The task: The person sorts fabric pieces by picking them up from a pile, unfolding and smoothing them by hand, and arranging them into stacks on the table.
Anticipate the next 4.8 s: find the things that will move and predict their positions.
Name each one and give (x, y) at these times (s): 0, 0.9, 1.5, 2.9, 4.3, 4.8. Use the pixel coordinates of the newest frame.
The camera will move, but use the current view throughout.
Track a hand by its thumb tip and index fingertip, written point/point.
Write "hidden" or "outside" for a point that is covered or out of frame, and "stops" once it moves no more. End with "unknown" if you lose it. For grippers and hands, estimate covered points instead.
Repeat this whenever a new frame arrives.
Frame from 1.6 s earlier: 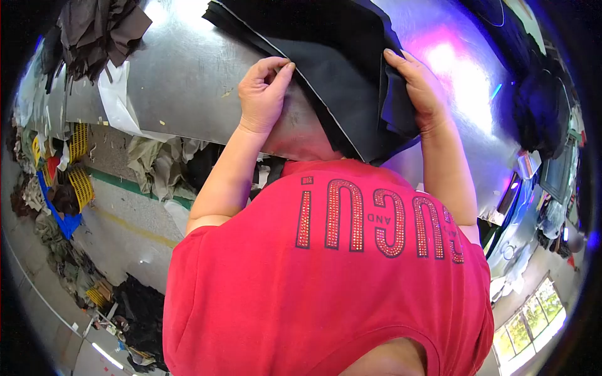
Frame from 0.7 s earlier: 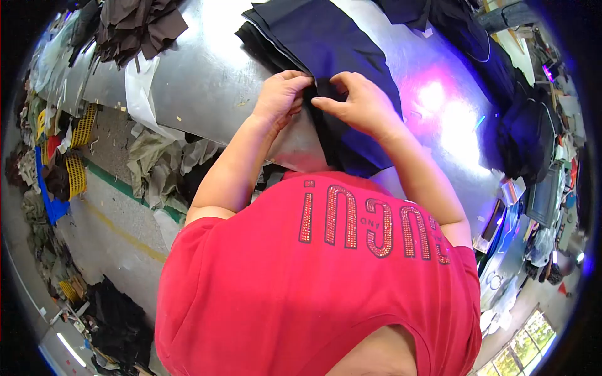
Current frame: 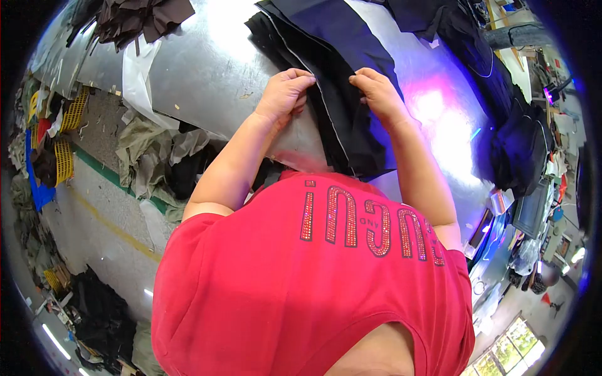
dark fabric panel bundle: (346, 61) (355, 58) (371, 79) (447, 211) (461, 150) (463, 165)
left hand: (314, 78)/(312, 80) (322, 76)/(321, 79) (340, 53)/(342, 46) (473, 220)/(470, 210) (445, 103)/(439, 91) (464, 160)/(482, 150)
right hand: (352, 78)/(351, 83) (335, 79)/(340, 67) (376, 61)/(368, 66) (484, 236)/(476, 195) (487, 205)/(490, 196) (485, 197)/(495, 192)

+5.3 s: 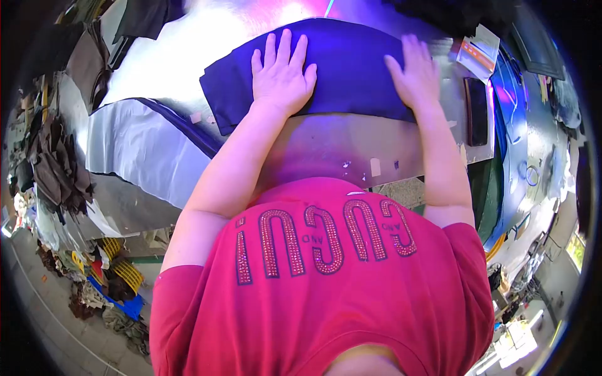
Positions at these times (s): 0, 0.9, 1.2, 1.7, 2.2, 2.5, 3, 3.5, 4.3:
dark fabric panel bundle: (334, 70) (334, 70) (334, 70) (309, 65) (313, 67) (293, 75) (306, 74) (301, 70) (253, 79)
left hand: (312, 65)/(303, 36) (278, 59)/(270, 36) (278, 59)/(277, 48) (351, 117)/(358, 108) (306, 77)/(286, 46) (236, 83)/(208, 69) (223, 92)/(221, 88) (323, 116)/(313, 106) (145, 115)/(142, 111)
right hand: (389, 60)/(406, 36) (407, 62)/(420, 43) (384, 56)/(396, 32) (356, 62)/(356, 39) (349, 57)/(351, 33) (352, 57)/(351, 34) (356, 51)/(354, 32) (359, 56)/(358, 37) (256, 118)/(249, 107)

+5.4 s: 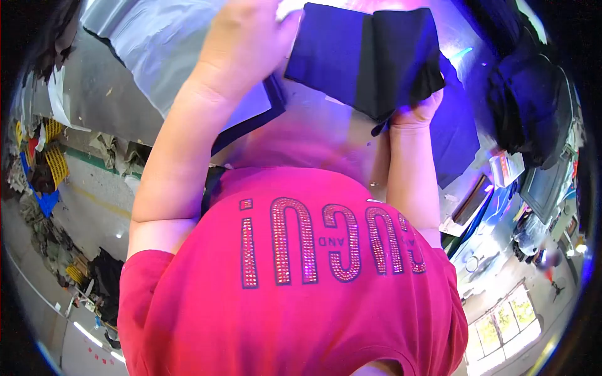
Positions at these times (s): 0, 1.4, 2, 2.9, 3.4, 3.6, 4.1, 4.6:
dark fabric panel bundle: (390, 70) (429, 85) (415, 76) (419, 87) (395, 87) (409, 80) (409, 77) (389, 70)
left hand: (296, 11)/outside (404, 50)/(381, 38) (375, 66)/(355, 20) (351, 51)/(345, 47) (363, 74)/(353, 28) (364, 78)/(354, 26) (355, 36)/outside (327, 29)/outside
right hand: (435, 65)/(418, 41) (409, 65)/(393, 41) (460, 85)/(436, 42) (449, 72)/(433, 64) (452, 71)/(441, 58) (432, 113)/(428, 99) (397, 130)/(393, 114) (430, 71)/(448, 48)

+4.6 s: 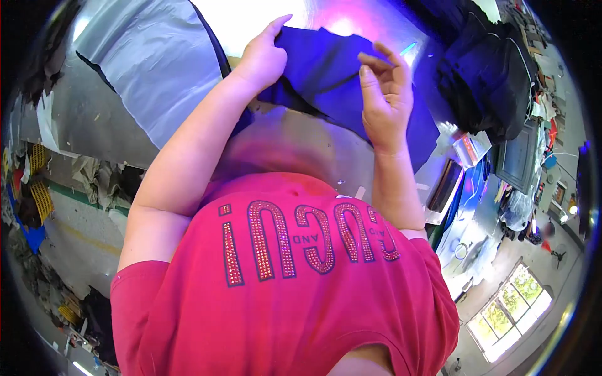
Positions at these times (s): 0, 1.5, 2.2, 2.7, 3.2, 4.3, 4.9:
dark fabric panel bundle: (343, 80) (340, 83) outside (350, 55) stops
light gray paper sheet: (155, 68) (155, 68) (155, 68) (155, 68) (155, 68) (158, 84) (90, 166)
left hand: (281, 50)/(288, 16) (279, 50)/(274, 33) unknown
right hand: (363, 67)/(375, 44) (421, 60)/(424, 62) (421, 108)/(425, 102) (430, 148)/(434, 142) (361, 49)/(371, 32) (354, 110)/(369, 91) (232, 136)/(228, 108)

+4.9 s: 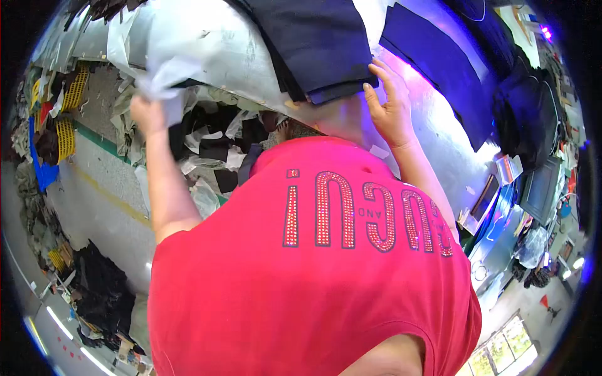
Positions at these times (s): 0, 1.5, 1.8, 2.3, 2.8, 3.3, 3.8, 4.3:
dark fabric panel bundle: (315, 42) (300, 15) outside (360, 30) (383, 72) (486, 72) (449, 71) (448, 67)
left hand: (157, 92)/(150, 92) outside (326, 46)/(336, 33) outside (301, 1)/outside outside (395, 22)/(388, 20) (394, 18)/(385, 4)
right hand: (368, 89)/(374, 65) (345, 33)/(329, 39) (346, 29)/(335, 33) (415, 86)/(406, 75) (433, 158)/(433, 145) (508, 144)/(512, 134) (484, 134)/(494, 136) (436, 67)/(448, 57)

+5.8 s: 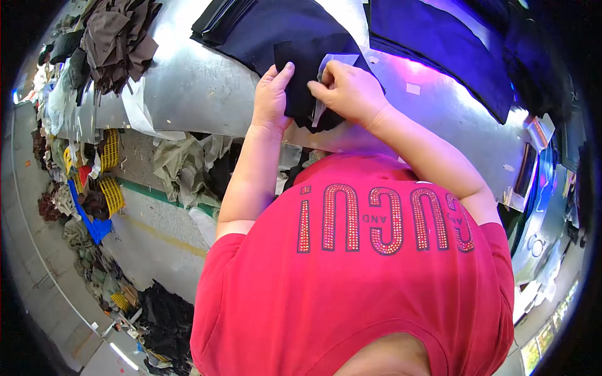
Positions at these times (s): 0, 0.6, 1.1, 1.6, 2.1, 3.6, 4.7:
dark fabric panel bundle: (277, 42) (292, 54) (284, 43) (278, 46) (280, 48) outside (448, 10)
left hand: (293, 64)/(299, 59) (280, 64)/(277, 53) (325, 78)/(327, 72) (267, 65)/(282, 58) (274, 64)/(289, 57) unknown
right hand: (319, 84)/(332, 82) (359, 98)/(353, 101) (344, 88)/(338, 90) (362, 119)/(360, 128) (321, 79)/(320, 64) (338, 40)/(305, 50) (534, 98)/(531, 88)

